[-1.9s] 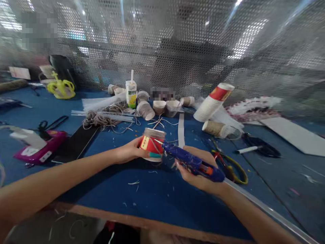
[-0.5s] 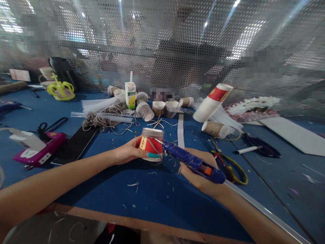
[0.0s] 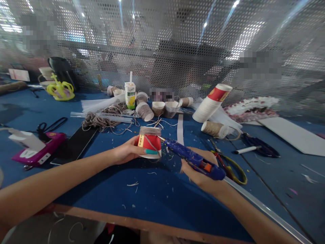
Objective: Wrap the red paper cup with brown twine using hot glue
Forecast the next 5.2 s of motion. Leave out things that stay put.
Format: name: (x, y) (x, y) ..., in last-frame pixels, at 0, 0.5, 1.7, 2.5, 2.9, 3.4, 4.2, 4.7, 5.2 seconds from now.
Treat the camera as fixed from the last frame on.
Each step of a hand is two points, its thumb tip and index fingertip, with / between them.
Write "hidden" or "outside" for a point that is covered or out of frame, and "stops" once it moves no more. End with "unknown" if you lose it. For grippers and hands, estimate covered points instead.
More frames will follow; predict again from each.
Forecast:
blue hot glue gun: (194, 159) (193, 157) (189, 140) stops
left hand: (148, 153)/(156, 139) (147, 151)/(155, 139) (153, 154)/(154, 139) (153, 159)/(155, 141) (153, 161)/(157, 143) (150, 158)/(157, 143) (150, 159)/(157, 143) (156, 160)/(156, 142) (157, 158)/(157, 142)
right hand: (181, 160)/(188, 169) (183, 160)/(191, 167) (174, 176)/(165, 171) (177, 170)/(178, 161) (179, 171)/(179, 163) (181, 162)/(184, 156) (182, 161)/(183, 156) (177, 177)/(171, 163) (181, 165)/(180, 158)

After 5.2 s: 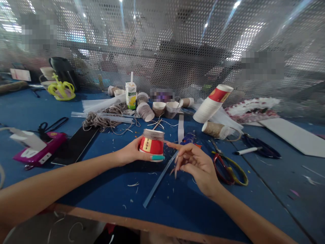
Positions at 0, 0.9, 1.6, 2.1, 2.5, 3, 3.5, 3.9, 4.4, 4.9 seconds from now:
blue hot glue gun: (191, 141) (191, 141) (191, 141) (193, 145) (193, 143) (205, 131) (197, 147) (193, 157) (189, 160) (189, 160)
left hand: (158, 159)/(158, 143) (159, 161)/(156, 143) (152, 154)/(157, 140) (150, 152)/(155, 140) (151, 154)/(157, 140) (148, 150)/(157, 141) (150, 152)/(155, 140) (154, 155)/(157, 142) (154, 158)/(156, 147) (155, 159)/(158, 144)
right hand: (182, 166)/(181, 159) (183, 167)/(177, 164) (180, 169)/(173, 172) (191, 152)/(201, 150) (196, 149)/(200, 144) (202, 140)/(194, 140) (182, 153)/(179, 156) (175, 159)/(178, 158) (176, 159)/(181, 166) (178, 159)/(185, 167)

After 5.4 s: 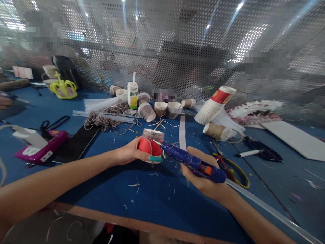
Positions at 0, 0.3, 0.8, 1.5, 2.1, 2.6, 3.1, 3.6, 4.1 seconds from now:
red paper cup with twine wrapping: (151, 146) (151, 144) (149, 142) (148, 141) (149, 137) (151, 141) (152, 143) stops
blue hot glue gun: (194, 163) (196, 162) (197, 160) (196, 156) (192, 142) (189, 140) stops
left hand: (155, 160)/(159, 148) (153, 158)/(159, 144) (150, 153)/(158, 141) (146, 151)/(157, 138) (151, 152)/(150, 132) (157, 158)/(149, 132) (157, 161)/(151, 134) (155, 161)/(154, 134) (154, 163)/(156, 136)
right hand: (181, 161)/(190, 169) (183, 160)/(193, 170) (183, 160)/(193, 169) (184, 159)/(195, 165) (185, 150)/(197, 143) (190, 164)/(187, 157) (178, 176)/(176, 169) (181, 168)/(184, 164) (184, 171)/(189, 162)

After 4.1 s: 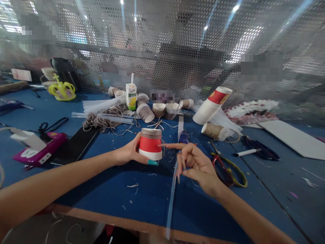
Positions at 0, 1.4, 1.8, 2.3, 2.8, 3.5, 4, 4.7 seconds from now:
red paper cup with twine wrapping: (151, 144) (151, 146) (153, 148) (153, 149) (152, 149) (156, 153) (156, 153) (150, 143)
blue hot glue gun: (186, 140) (186, 140) (186, 140) (186, 140) (186, 140) (186, 140) (186, 140) (188, 146)
left hand: (151, 163)/(154, 136) (148, 166)/(156, 139) (151, 169)/(156, 141) (153, 169)/(155, 140) (153, 169)/(156, 140) (151, 171)/(162, 149) (154, 167)/(163, 151) (145, 152)/(158, 143)
right hand: (181, 170)/(186, 162) (188, 159)/(188, 147) (177, 168)/(184, 142) (177, 174)/(179, 168) (178, 173)/(176, 169) (162, 165)/(178, 148) (159, 168)/(175, 151) (187, 152)/(191, 146)

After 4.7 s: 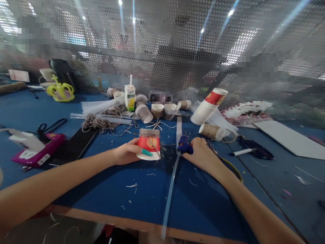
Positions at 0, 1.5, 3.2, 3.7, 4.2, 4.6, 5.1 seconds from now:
blue hot glue gun: (186, 146) (189, 153) (193, 152) (192, 149) (195, 147) (195, 151) (195, 151)
left hand: (144, 152)/(156, 143) (153, 157)/(155, 143) (150, 154)/(156, 141) (148, 152)/(154, 141) (144, 147)/(152, 138) (147, 155)/(154, 141) (148, 161)/(157, 143)
right hand: (185, 152)/(189, 146) (178, 160)/(173, 157) (185, 157)/(172, 156) (183, 155)/(172, 153) (181, 151)/(176, 153) (180, 156)/(173, 156) unknown

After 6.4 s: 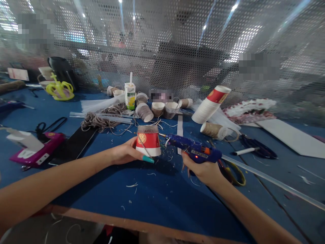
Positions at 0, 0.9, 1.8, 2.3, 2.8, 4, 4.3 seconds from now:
red paper cup with twine wrapping: (148, 141) (148, 142) (149, 142) (148, 142) (151, 144) (150, 144) (152, 146)
blue hot glue gun: (196, 149) (189, 143) (192, 146) stops
left hand: (146, 159)/(156, 143) (153, 160)/(154, 143) (156, 158)/(148, 138) (156, 160)/(147, 138) (158, 161)/(149, 140) (156, 164)/(153, 140) (154, 167)/(155, 142)
right hand: (189, 156)/(180, 159) (182, 145)/(194, 132) (175, 178)/(165, 175) (181, 164)/(183, 166) (172, 174)/(165, 169) (188, 165)/(189, 169) (175, 173)/(174, 177)

